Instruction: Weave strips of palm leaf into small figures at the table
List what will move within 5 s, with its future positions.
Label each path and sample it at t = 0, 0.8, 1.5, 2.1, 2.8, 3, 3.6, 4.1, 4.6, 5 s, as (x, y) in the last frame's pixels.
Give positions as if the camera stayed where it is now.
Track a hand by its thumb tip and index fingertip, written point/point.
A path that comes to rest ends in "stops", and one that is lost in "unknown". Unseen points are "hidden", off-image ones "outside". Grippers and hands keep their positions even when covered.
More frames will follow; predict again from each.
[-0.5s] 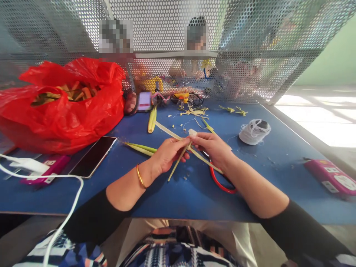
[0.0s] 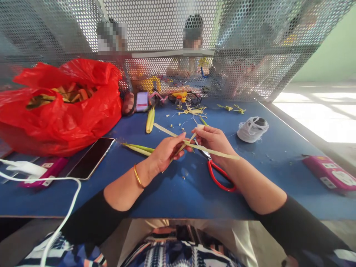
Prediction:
pale woven palm leaf strips: (189, 142) (190, 151) (186, 143) (181, 136) (183, 137) (184, 136) (184, 132) (181, 134) (187, 148) (180, 141)
left hand: (191, 135)/(194, 145) (199, 154)/(199, 162) (192, 138)/(190, 142) (185, 137)/(187, 133) (188, 135)/(188, 135) (188, 137)/(188, 133) (183, 132)/(187, 126) (184, 133)/(186, 132) (202, 161)/(201, 168) (182, 135)/(187, 138)
right hand: (193, 128)/(193, 133) (183, 142)/(186, 146) (188, 147)/(197, 154) (180, 153)/(182, 157) (188, 132)/(190, 138) (188, 131)/(191, 138) (190, 137)/(193, 146) (188, 139)/(190, 145) (179, 146)/(186, 153) (186, 147)/(185, 151)

